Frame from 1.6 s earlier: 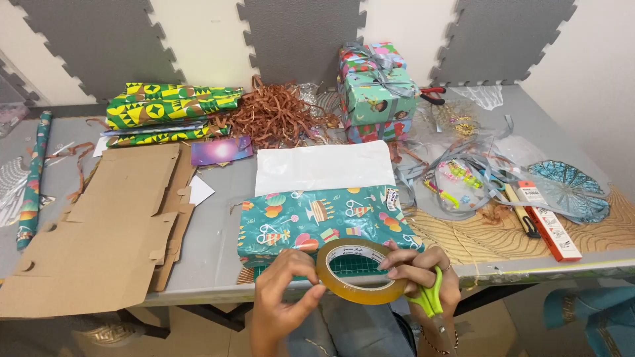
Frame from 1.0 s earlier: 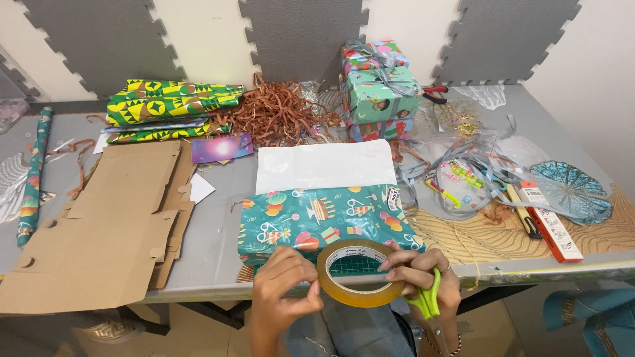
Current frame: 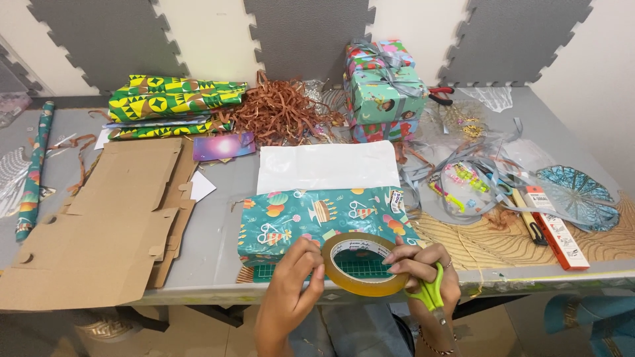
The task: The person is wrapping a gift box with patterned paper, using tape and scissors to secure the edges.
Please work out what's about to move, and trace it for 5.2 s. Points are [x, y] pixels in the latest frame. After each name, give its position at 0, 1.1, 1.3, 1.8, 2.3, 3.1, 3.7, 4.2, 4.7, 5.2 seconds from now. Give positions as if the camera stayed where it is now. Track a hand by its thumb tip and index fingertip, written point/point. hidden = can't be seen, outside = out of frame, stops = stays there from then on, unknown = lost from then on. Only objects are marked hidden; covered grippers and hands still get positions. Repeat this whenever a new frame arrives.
roll of clear yellowish tape: [365, 264] [361, 261] [364, 262] [356, 269] [358, 272] [367, 268] [386, 259] [387, 249] [368, 234] [352, 235]
lime green scissors: [434, 300] [426, 304] [428, 305] [425, 309] [426, 316] [444, 305] [465, 304] [456, 303] [425, 276] [392, 221]
left hand: [322, 264]/[323, 274] [317, 260]/[320, 266] [320, 262]/[321, 265] [300, 259]/[311, 269] [309, 270]/[311, 272] [307, 253]/[313, 272] [296, 233]/[331, 229] [345, 223]/[345, 220] [360, 204]/[351, 203] [347, 202]/[333, 203]
right hand: [413, 269]/[393, 268] [401, 273]/[391, 265] [405, 280]/[392, 268] [406, 278]/[389, 271] [404, 285]/[387, 275] [416, 274]/[396, 267] [431, 268]/[414, 261] [432, 266]/[414, 256] [395, 274]/[386, 256] [389, 256]/[427, 235]

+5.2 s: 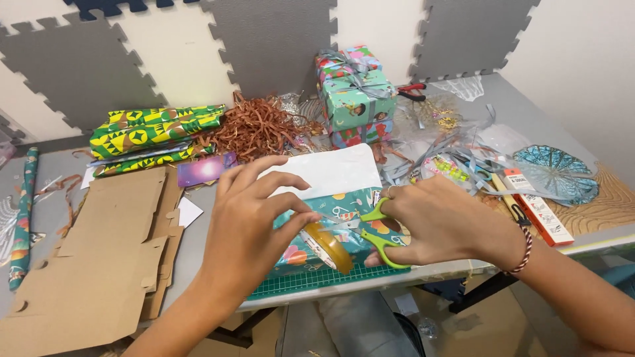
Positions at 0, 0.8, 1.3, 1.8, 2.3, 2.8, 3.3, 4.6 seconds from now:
roll of clear yellowish tape: [326, 247] [377, 222] [385, 166] [411, 180] stops
lime green scissors: [365, 227] [411, 203] [421, 155] [439, 158] [449, 162] [432, 191] [425, 190] [425, 190]
left hand: [319, 215]/[305, 218] [385, 192]/[373, 192] [395, 142]/[391, 138] [391, 117]/[381, 130] [380, 252]/[333, 229] [361, 306]/[311, 287] [364, 327]/[322, 308] [306, 200]/[308, 200]
right hand: [370, 261]/[406, 235] [429, 213]/[453, 213] [431, 161]/[451, 160] [444, 164]/[454, 155] [449, 165]/[464, 169] [428, 168]/[435, 168] [351, 309]/[353, 307] [318, 211]/[319, 211]

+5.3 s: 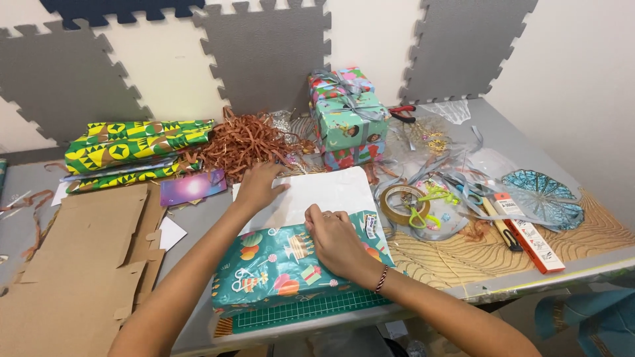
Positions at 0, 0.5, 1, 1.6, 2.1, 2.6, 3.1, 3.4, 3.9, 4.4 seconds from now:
box in teal birthday wrapping paper: [301, 258] [298, 257] [303, 260] [306, 260] [316, 273] [309, 274] [308, 271] [306, 277] [301, 283] [300, 285]
left hand: [287, 187]/[288, 173] [293, 177]/[288, 176] [298, 239]/[292, 211] [276, 263]/[276, 216] [278, 266]/[274, 244] [266, 273]/[254, 267] [278, 255]/[301, 231] [278, 279]/[295, 267] [305, 325]/[303, 268] [303, 321]/[303, 286]
right hand: [308, 224]/[308, 227] [309, 224]/[307, 228] [309, 228]/[308, 230] [364, 198]/[364, 195] [383, 199]/[389, 199] [331, 304]/[315, 282] [324, 309]/[320, 300] [338, 315]/[322, 315] [330, 291]/[328, 291] [318, 290]/[327, 290]

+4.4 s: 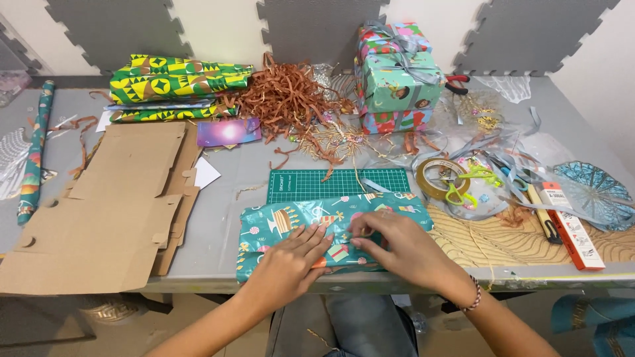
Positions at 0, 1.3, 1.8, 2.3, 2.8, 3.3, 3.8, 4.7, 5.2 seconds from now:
box in teal birthday wrapping paper: [332, 234] [330, 232] [332, 232] [333, 236] [333, 238] [333, 234] [330, 238] [311, 224] [295, 203]
left hand: [328, 269]/[332, 237] [331, 265]/[324, 245] [332, 265]/[319, 247] [334, 267]/[320, 249] [328, 266]/[320, 243] [275, 284]/[270, 240] [216, 233]/[235, 229] [240, 201]/[242, 192] [323, 237]/[325, 217]
right hand: [351, 241]/[358, 243] [327, 238]/[332, 240] [331, 240]/[325, 212] [328, 230]/[322, 192] [350, 259]/[319, 210] [344, 281]/[325, 222] [418, 220]/[403, 183] [394, 213]/[386, 190] [375, 203]/[391, 223]

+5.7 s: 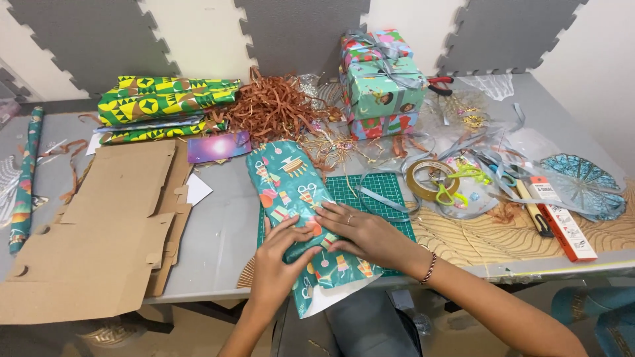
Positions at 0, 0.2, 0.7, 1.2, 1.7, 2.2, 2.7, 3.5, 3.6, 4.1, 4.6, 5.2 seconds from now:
box in teal birthday wrapping paper: [306, 220] [303, 218] [302, 213] [302, 212] [301, 206] [299, 203] [300, 203] [298, 202] [297, 203] [290, 203] [299, 209] [300, 207]
left hand: [321, 252]/[312, 243] [319, 251]/[315, 243] [312, 248]/[321, 230] [322, 261]/[322, 225] [330, 251]/[334, 239] [320, 257]/[336, 240] [327, 255]/[337, 240] [337, 240]/[337, 244] [336, 241]/[336, 245] [326, 239]/[325, 244] [333, 250]/[330, 256] [331, 262]/[328, 272]
right hand: [331, 246]/[314, 216] [329, 245]/[315, 217] [336, 243]/[336, 205] [344, 250]/[348, 222] [353, 260]/[358, 231] [348, 243]/[356, 245] [347, 256]/[351, 241] [350, 285]/[344, 266] [350, 289]/[346, 268] [340, 280]/[345, 298] [345, 250]/[333, 231] [339, 243]/[327, 249]

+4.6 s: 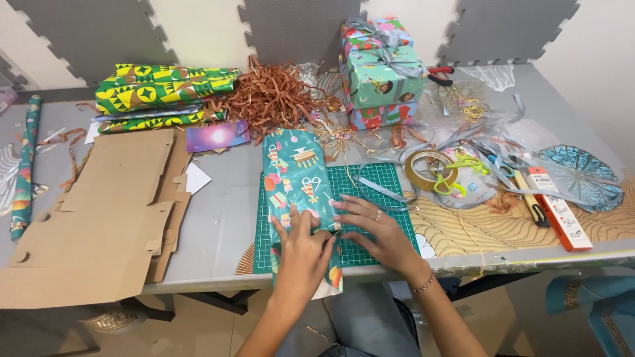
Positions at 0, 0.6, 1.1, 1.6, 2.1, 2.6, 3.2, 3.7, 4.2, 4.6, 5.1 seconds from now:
left hand: [333, 237]/[329, 243] [331, 248]/[327, 258] [335, 262]/[324, 280] [327, 273]/[319, 292] [279, 254]/[267, 268] [282, 261]/[274, 280] [293, 261]/[289, 282] [297, 259]/[309, 271] [287, 254]/[282, 273] [287, 258]/[289, 278] [294, 284]/[294, 271]
right hand: [344, 237]/[333, 218] [338, 229]/[326, 235] [331, 235]/[332, 237] [330, 246]/[327, 245] [327, 253]/[334, 249] [336, 251]/[324, 255] [336, 252]/[322, 258] [333, 257]/[304, 260] [328, 271]/[318, 269] [333, 265]/[320, 266] [334, 265]/[312, 263]

